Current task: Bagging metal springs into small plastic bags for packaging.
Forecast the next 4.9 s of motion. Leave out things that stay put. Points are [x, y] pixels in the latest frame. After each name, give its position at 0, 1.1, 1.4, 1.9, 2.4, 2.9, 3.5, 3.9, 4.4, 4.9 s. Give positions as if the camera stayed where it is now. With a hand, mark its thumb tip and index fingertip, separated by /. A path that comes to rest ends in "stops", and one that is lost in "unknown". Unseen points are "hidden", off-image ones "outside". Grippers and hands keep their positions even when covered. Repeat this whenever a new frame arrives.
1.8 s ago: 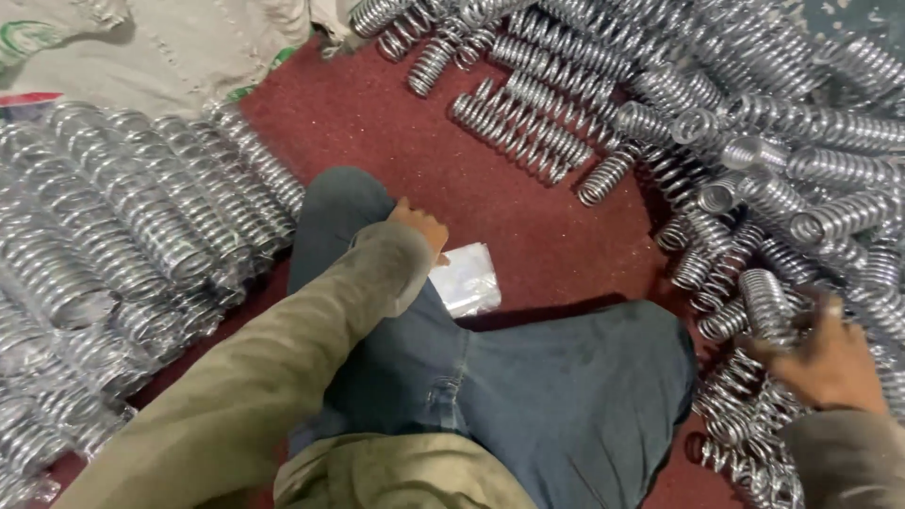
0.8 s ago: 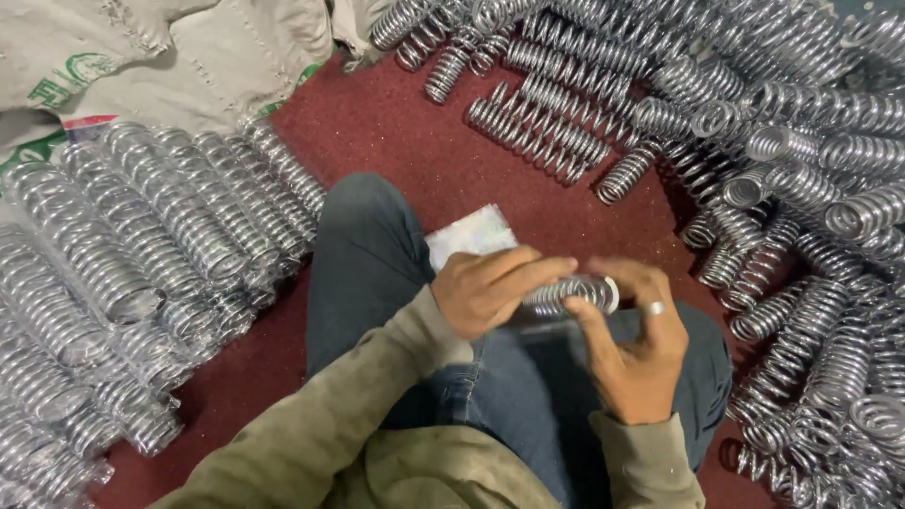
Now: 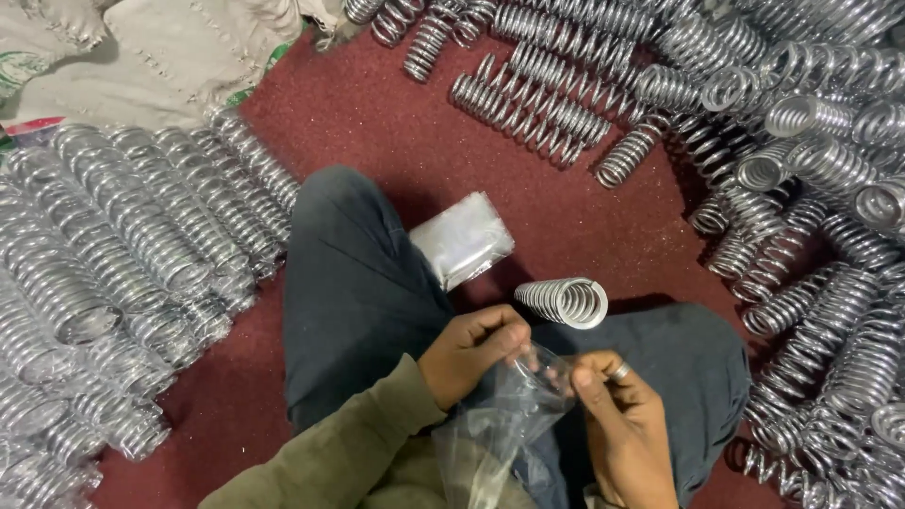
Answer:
chrome coil spring: [561, 301] [555, 300] [553, 296] [580, 250] [528, 312] [532, 345] [218, 223] outside outside outside
clear plastic bag: [498, 424] [543, 278] [543, 288] [588, 241] [527, 310] [531, 345] [213, 222] outside outside outside
chrome coil spring: [513, 122] [513, 122] [513, 122] [513, 122] [513, 122] [513, 122] [513, 122] [513, 122] [524, 114] [524, 231]
left hand: [527, 329]/[518, 356] [521, 271]/[517, 276] [514, 289]/[514, 267] [551, 305]/[540, 273] [557, 326]/[546, 266] [580, 394]/[600, 352] [307, 285]/[239, 235] outside [406, 242]/[398, 223] [457, 237]/[446, 216]
right hand: [579, 369]/[572, 382] [558, 295]/[558, 299] [558, 298]/[563, 293] [532, 321]/[561, 283] [560, 290]/[555, 288] [581, 367]/[579, 323] [406, 402]/[375, 330] [465, 379]/[442, 337] [562, 173]/[554, 156] [524, 290]/[549, 255]

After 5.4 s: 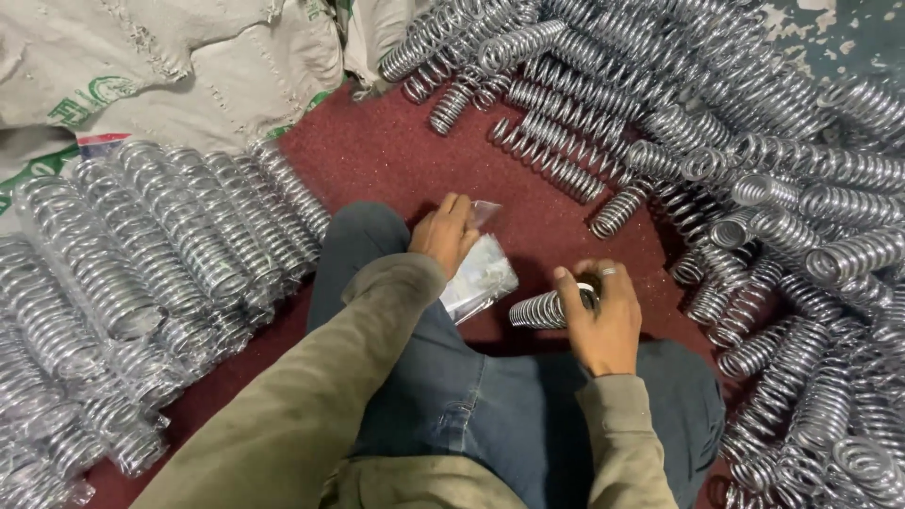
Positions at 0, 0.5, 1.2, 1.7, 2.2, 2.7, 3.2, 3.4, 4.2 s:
chrome coil spring: [552, 308] [568, 297] [568, 297] [568, 297] [557, 307] [554, 308] [537, 316] [569, 245] [538, 373]
clear plastic bag: [474, 233] [542, 385] [513, 399] [565, 374] [568, 313] [554, 302] [532, 312] [575, 239] [538, 372]
left hand: [468, 230]/[464, 226] [527, 330]/[539, 305] [541, 309]/[542, 328] [566, 295]/[556, 300] [542, 284]/[541, 294] [518, 293]/[511, 295] [532, 328]/[524, 305] [554, 312]/[532, 278] [581, 407]/[588, 380]
right hand: [556, 272]/[578, 275] [618, 309]/[598, 315] [588, 353]/[582, 362] [596, 285]/[599, 295] [568, 308]/[572, 301] [557, 308]/[560, 297] [541, 347]/[551, 316] [519, 339]/[557, 295] [563, 388]/[594, 357]

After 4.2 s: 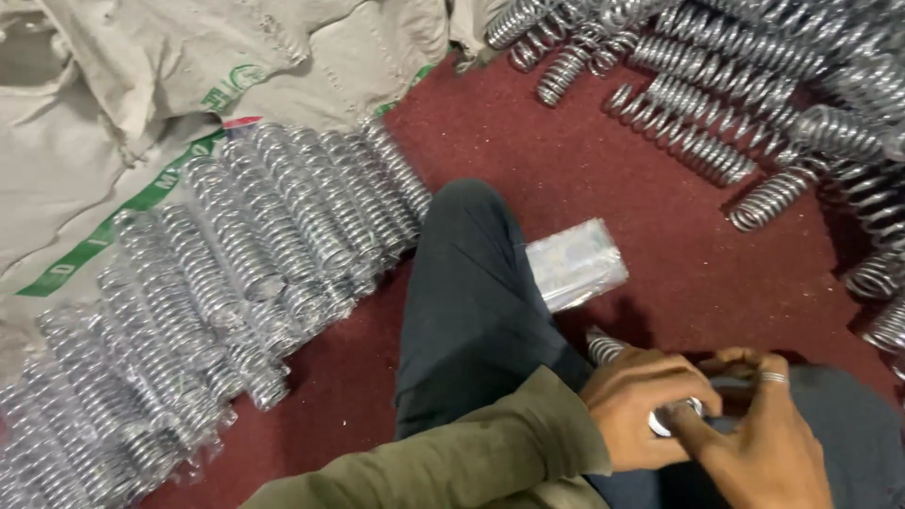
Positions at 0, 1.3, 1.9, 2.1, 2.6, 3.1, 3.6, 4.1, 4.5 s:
chrome coil spring: [643, 385] [199, 258] [197, 263] [193, 263] [180, 240] hidden hidden hidden hidden
clear plastic bag: [643, 385] [199, 258] [198, 262] [193, 263] [180, 240] hidden hidden hidden hidden
chrome coil spring: hidden hidden hidden hidden hidden [731, 122] [753, 157] [768, 153] [674, 199]
chrome coil spring: hidden hidden hidden hidden hidden [791, 127] [725, 219] [744, 220] [706, 275]
chrome coil spring: [679, 136] [679, 136] [679, 136] [679, 136] [679, 136] [659, 183] [651, 195] stops
chrome coil spring: [718, 120] [718, 120] [718, 120] [718, 120] [716, 111] [673, 156] [691, 160] stops
left hand: [697, 436]/[711, 407] [201, 213]/[176, 197] [195, 201]/[164, 189] [192, 211]/[171, 194] unknown
right hand: [674, 406]/[719, 376] [514, 437]/[506, 365] [561, 397]/[546, 351] [612, 333]/[607, 294] [740, 117]/[738, 83] [740, 188]/[728, 139] [797, 249]/[766, 196] [682, 256]/[699, 253] [670, 339]/[712, 309]

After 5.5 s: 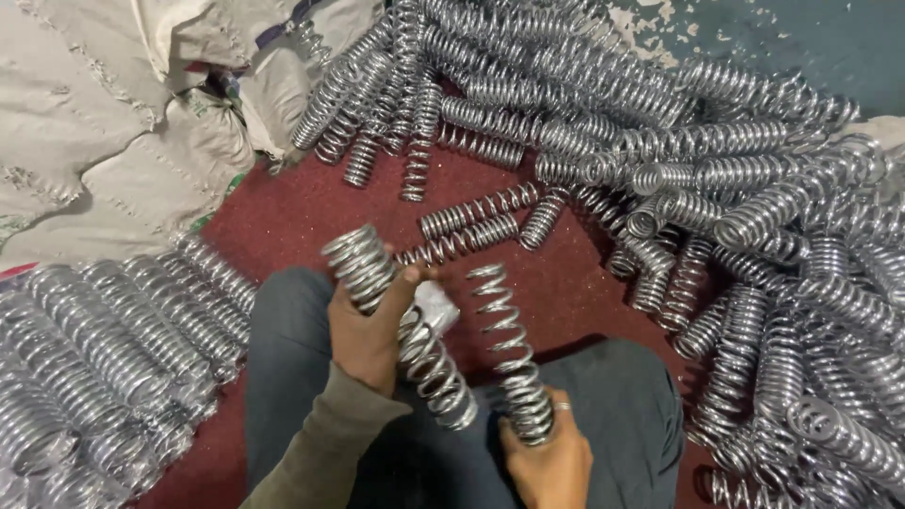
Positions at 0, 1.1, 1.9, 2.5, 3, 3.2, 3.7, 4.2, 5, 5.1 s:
chrome coil spring: [400, 328] [514, 398] [506, 415] [499, 402] [495, 411] [506, 393] [469, 360] [460, 343] [467, 333] [467, 333]
clear plastic bag: hidden hidden hidden hidden hidden hidden [424, 325] [406, 291] [435, 486] [456, 481]
chrome coil spring: [511, 353] [529, 275] stops
left hand: [410, 272]/[398, 256] [542, 319]/[565, 300] [533, 305]/[528, 332] [523, 334]/[537, 312] [494, 329]/[536, 336] [466, 334]/[491, 318] [415, 331]/[394, 304] [389, 295]/[397, 291] [440, 430]/[448, 445] [439, 429]/[452, 462]
right hand: [499, 425]/[531, 399] [484, 485]/[477, 467] [545, 487]/[483, 492] [452, 502]/[494, 450] outside/[463, 478] [475, 481]/[503, 460] [468, 379]/[492, 347] [441, 355]/[482, 310] [472, 417]/[479, 423] [482, 414]/[485, 422]

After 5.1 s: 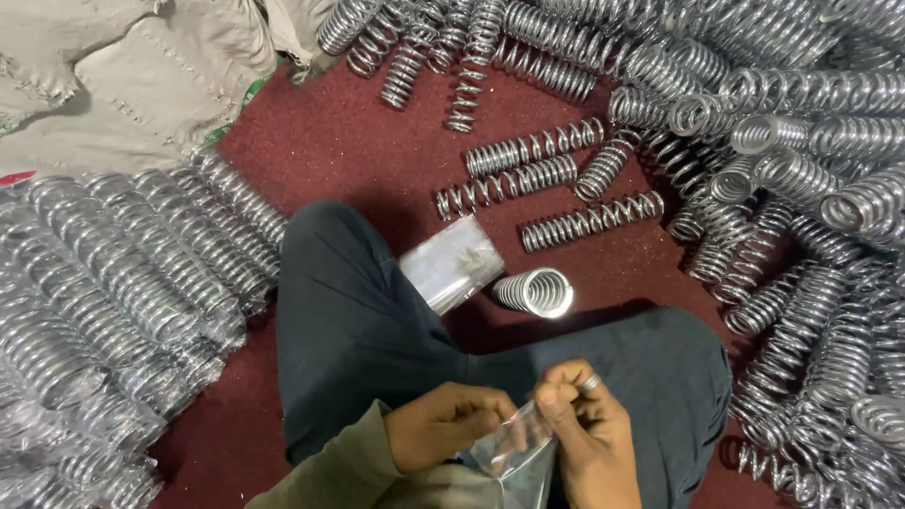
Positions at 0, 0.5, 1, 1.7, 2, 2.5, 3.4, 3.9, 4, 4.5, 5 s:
chrome coil spring: [534, 291] [534, 291] [526, 297] [491, 289] [490, 276] [488, 316] [496, 378] [496, 347] [500, 351] [354, 331] outside
clear plastic bag: [516, 455] [539, 382] [488, 321] [492, 288] [491, 266] [493, 308] [513, 370] [498, 345] [502, 350] [358, 329] outside
left hand: [502, 401]/[510, 432] [524, 272]/[526, 287] [501, 318]/[509, 330] [514, 305]/[502, 287] [496, 296]/[469, 268] [495, 304]/[499, 284] [505, 379]/[519, 347] [553, 381]/[560, 375] [567, 397]/[567, 384] [364, 374]/[357, 314] outside
right hand: [547, 386]/[548, 394] [567, 282]/[567, 293] [526, 289]/[530, 293] [508, 314]/[505, 281] [475, 346]/[506, 285] [550, 317]/[553, 287] [559, 359]/[554, 352] [530, 390]/[546, 380] [553, 388]/[574, 337] [400, 438]/[384, 359] [540, 340]/[548, 294]

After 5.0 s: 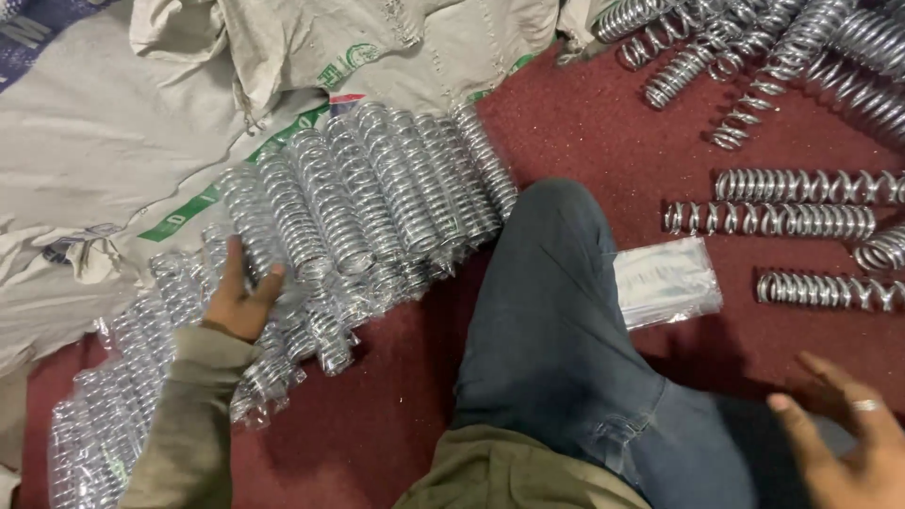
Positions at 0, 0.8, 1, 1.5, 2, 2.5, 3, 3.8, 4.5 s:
chrome coil spring: [837, 291] [867, 348] [859, 371] [779, 342] [832, 358] [832, 358] [832, 358] [832, 358] [758, 352]
clear plastic bag: hidden [660, 281] [663, 281] [702, 240] [756, 409] outside [726, 429] [756, 471] [774, 335]
left hand: [279, 266]/[217, 232] [647, 269]/[645, 225] [637, 257]/[638, 245] [674, 217]/[701, 207] [757, 349]/[779, 337] [772, 439]/[761, 470] [840, 347]/[839, 366] [836, 342]/[814, 354] [713, 313]/[692, 312]
right hand: [771, 397]/[801, 353] [818, 328]/[881, 371] [831, 343]/[897, 392] [728, 350]/[765, 328] [884, 411]/[855, 403] [825, 458]/[811, 463] [898, 404]/[893, 386] [882, 386]/[870, 395] [762, 328]/[770, 311]

